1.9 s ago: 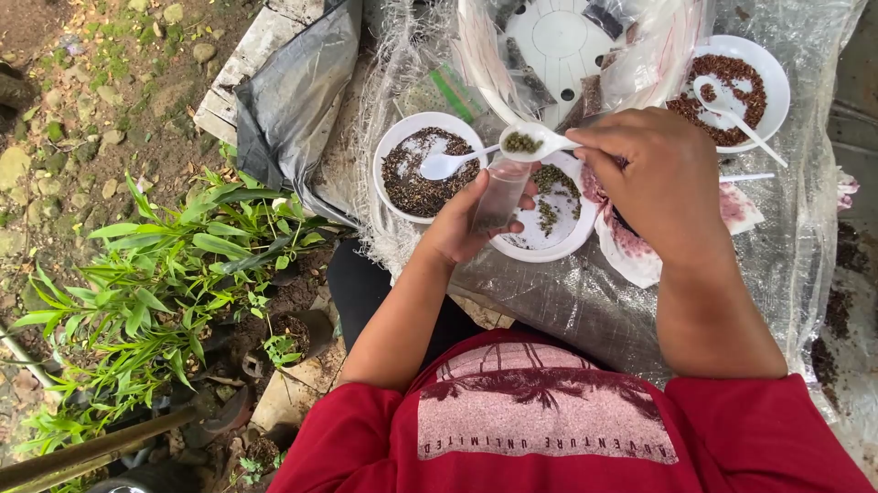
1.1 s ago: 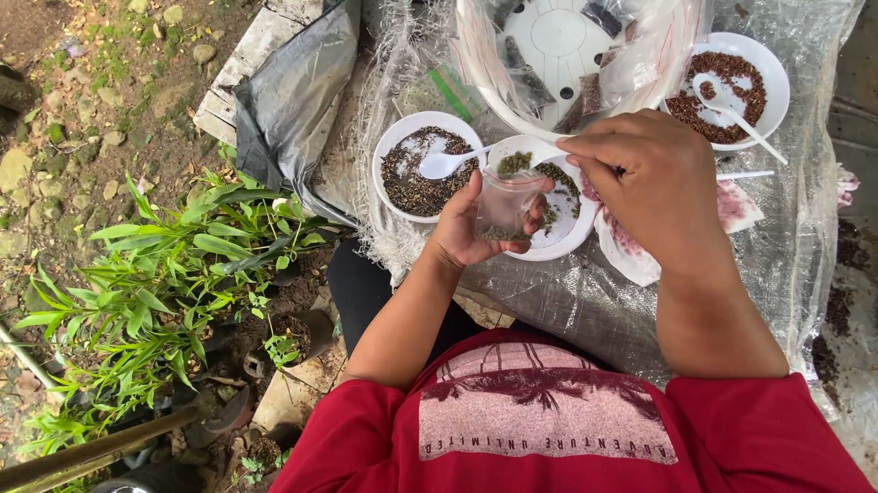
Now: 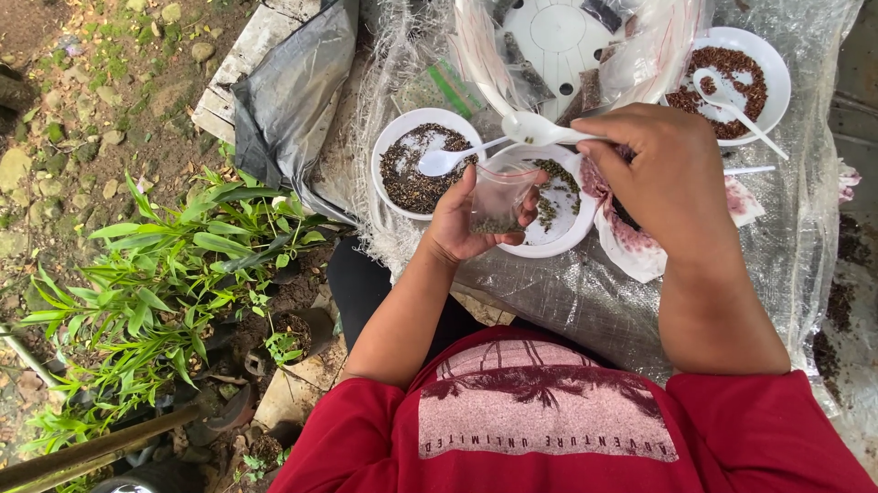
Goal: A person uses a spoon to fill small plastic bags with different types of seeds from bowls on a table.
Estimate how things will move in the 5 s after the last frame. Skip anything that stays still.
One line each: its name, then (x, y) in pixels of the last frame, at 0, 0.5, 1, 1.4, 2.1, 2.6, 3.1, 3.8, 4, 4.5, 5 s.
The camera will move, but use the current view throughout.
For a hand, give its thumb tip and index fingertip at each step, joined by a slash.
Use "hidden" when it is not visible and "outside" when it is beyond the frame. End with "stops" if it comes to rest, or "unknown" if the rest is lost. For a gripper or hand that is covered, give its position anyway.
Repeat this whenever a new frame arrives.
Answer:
white plastic spoon: (560, 134) (564, 170) (552, 175) (543, 178) stops
small clear zip bag: (501, 199) (489, 185) (498, 187) (515, 136) (524, 136) (517, 120) (531, 134) (532, 129) (530, 129) (537, 141) (546, 128)
left hand: (470, 166)/(545, 179) (452, 164)/(530, 143) (460, 169)/(538, 144) (514, 169)/(506, 150) (518, 172)/(509, 152) (507, 165)/(498, 139) (509, 166)/(503, 146) (518, 178)/(501, 141) (514, 176)/(501, 140) (512, 172)/(507, 144) (515, 151)/(509, 116)
right hand: (577, 144)/(575, 124) (580, 182)/(571, 172) (519, 193)/(518, 176) (537, 146)/(534, 135) (521, 176)/(518, 140) (533, 160)/(530, 142) (525, 162)/(520, 139) (524, 170)/(525, 151) (526, 173)/(529, 148) (530, 170)/(526, 141) (561, 116)/(549, 122)

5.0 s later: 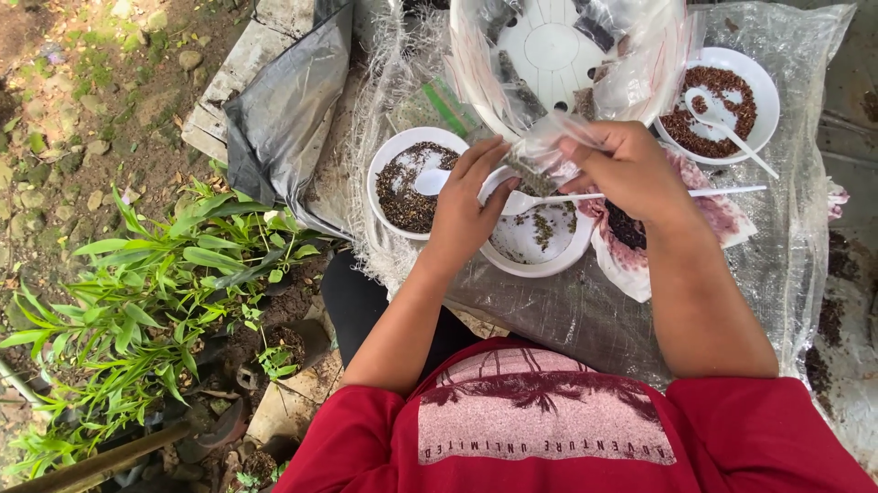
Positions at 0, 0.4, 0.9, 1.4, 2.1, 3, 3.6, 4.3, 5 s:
small clear zip bag: (546, 156) (586, 110) (565, 8) outside hidden hidden hidden hidden hidden
small clear zip bag: hidden hidden hidden hidden (666, 29) (600, 132) (577, 173) (570, 172) (577, 183)
left hand: (514, 176)/(508, 143) (524, 180)/(518, 133) (523, 176)/(520, 133) (518, 180)/(518, 138) (521, 182)/(517, 139) (614, 204)/(573, 95) (610, 223)/(574, 135) (592, 212)/(564, 140) (599, 211)/(578, 153)
right hand: (561, 145)/(549, 150) (623, 88)/(586, 88) outside outside (666, 10)/(682, 6) (607, 111)/(604, 71) (582, 156)/(585, 121) (584, 172)/(577, 156) (599, 190)/(574, 172)

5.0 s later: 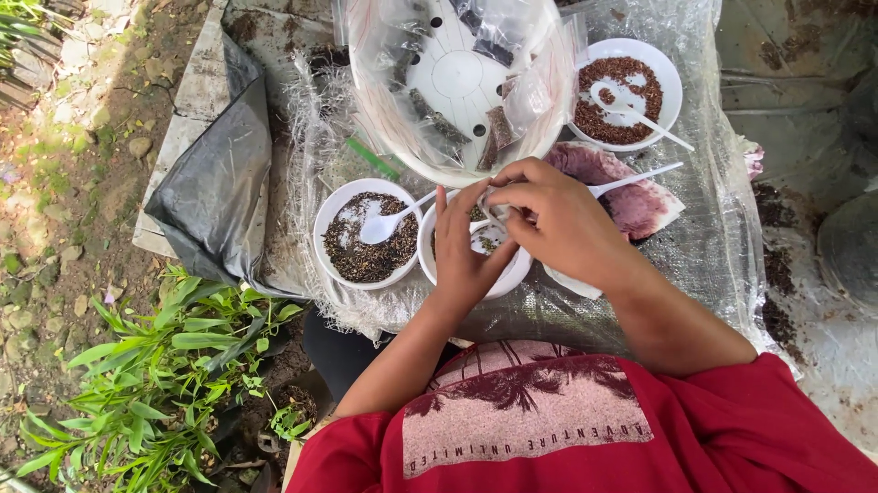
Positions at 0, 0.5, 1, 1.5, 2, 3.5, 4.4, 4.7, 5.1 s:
white plastic spoon: (639, 118) (637, 106) (635, 109) (636, 115) (601, 149) (569, 172) (546, 193) (542, 202) (543, 202)
small clear zip bag: (492, 210) (509, 205) (515, 208) (514, 211) (494, 208) (478, 196) (496, 247) stops
left hand: (523, 228)/(485, 184) (531, 228)/(500, 177) (535, 232)/(505, 182) (534, 235)/(502, 184) (527, 224)/(481, 177) (497, 218)/(466, 165) (460, 220)/(539, 231) stops
right hand: (513, 213)/(487, 201) (639, 119)/(636, 102) (642, 115)/(635, 104) (638, 123)/(635, 112) (610, 153)/(604, 143) (582, 176)/(573, 159) (567, 198)/(560, 187) (563, 205)/(554, 195) (565, 207)/(554, 193)

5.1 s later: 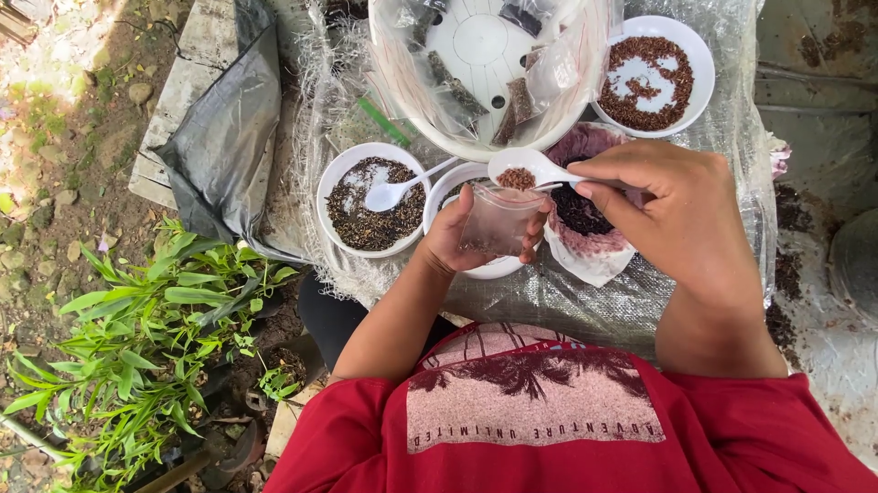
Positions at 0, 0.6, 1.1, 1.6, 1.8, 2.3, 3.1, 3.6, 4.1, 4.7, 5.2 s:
white plastic spoon: (562, 175) (667, 100) (624, 107) stops
small clear zip bag: (501, 223) (484, 199) (486, 184) (505, 144) (515, 143) (513, 163) (505, 171) (529, 110) (528, 90) (532, 95) (532, 95)
left hand: (464, 190)/(550, 208) (450, 189)/(527, 173) (438, 174)/(538, 146) (492, 181)/(488, 158) (492, 182)/(489, 165) (493, 182)/(496, 172) (489, 178)/(493, 176) (482, 171)/(478, 141) (488, 180)/(482, 144) stops
right hand: (583, 184)/(574, 168) (677, 93)/(673, 89) (510, 205)/(506, 170) (505, 187)/(505, 157) (513, 183)/(511, 161) (510, 185)/(509, 165) (506, 177)/(493, 154) (564, 122)/(539, 101) (513, 123)/(524, 79) (531, 106)/(552, 60) (618, 48)/(617, 4)

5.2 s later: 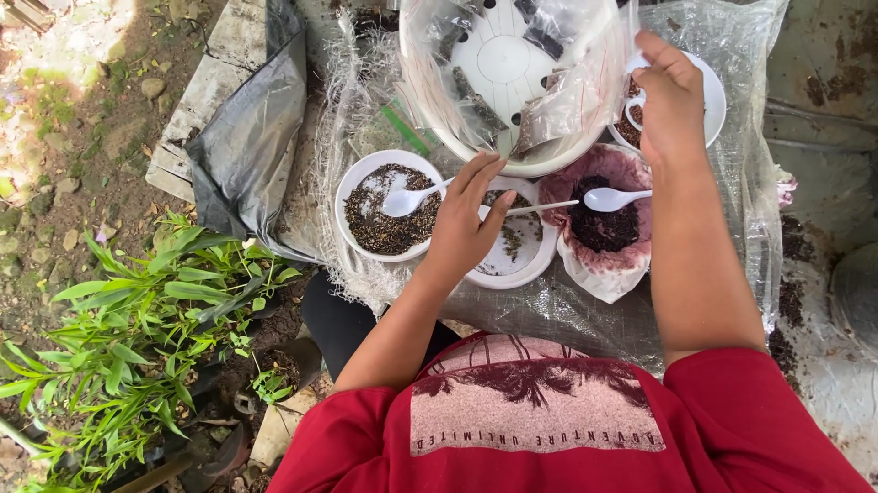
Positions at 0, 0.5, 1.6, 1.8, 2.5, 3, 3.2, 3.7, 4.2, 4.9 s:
white plastic spoon: (635, 110) (635, 110) (635, 110) (671, 124) (686, 124) (572, 174) (562, 174) (658, 119) (667, 138) (667, 138)
small clear zip bag: (628, 41) (503, 160) (518, 189) (517, 189) (512, 187) (500, 193) (502, 192) (493, 184) (481, 192) (518, 200)
left hand: (508, 195)/(505, 160) (535, 187)/(470, 111) (545, 215)/(512, 157) (543, 212)/(511, 154) (537, 204)/(500, 154) (531, 200)/(487, 151) (533, 198)/(487, 150) (519, 202)/(486, 147) (461, 195)/(492, 136) (523, 195)/(520, 180)
right hand: (637, 76)/(639, 36) (548, 195)/(516, 158) (540, 196)/(527, 167) (643, 128)/(641, 114) (694, 130)/(690, 122) (588, 177)/(572, 165) (570, 180)/(560, 171) (661, 124)/(659, 112) (586, 146)/(588, 125) (519, 194)/(514, 191)

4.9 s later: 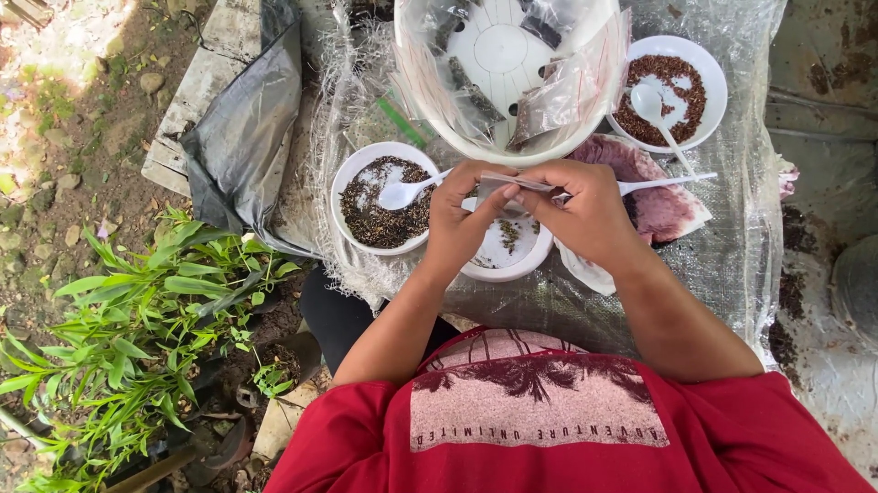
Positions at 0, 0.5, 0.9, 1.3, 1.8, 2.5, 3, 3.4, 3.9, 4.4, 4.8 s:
small clear zip bag: (513, 192) (511, 186) (514, 184) (582, 49) (576, 58) stops
small clear zip bag: hidden hidden hidden hidden hidden (613, 85) (527, 188) (515, 199) stops
left hand: (517, 187)/(515, 171) (504, 181)/(504, 183) (490, 183)/(495, 152) (489, 185)/(488, 142) (489, 187)/(488, 145) (505, 193)/(503, 151) (562, 230)/(519, 146) (552, 222)/(506, 153) (560, 227)/(516, 160) (542, 200)/(511, 156) (547, 213)/(518, 166)
right hand: (513, 185)/(509, 183) (524, 185)/(519, 165) (553, 183)/(521, 173) (569, 49)/(583, 14) (638, 52)/(637, 27) (618, 85)/(620, 105) (543, 195)/(549, 199) (523, 198)/(535, 202) (532, 190)/(534, 181) (527, 192)/(528, 178) (542, 184)/(533, 196)

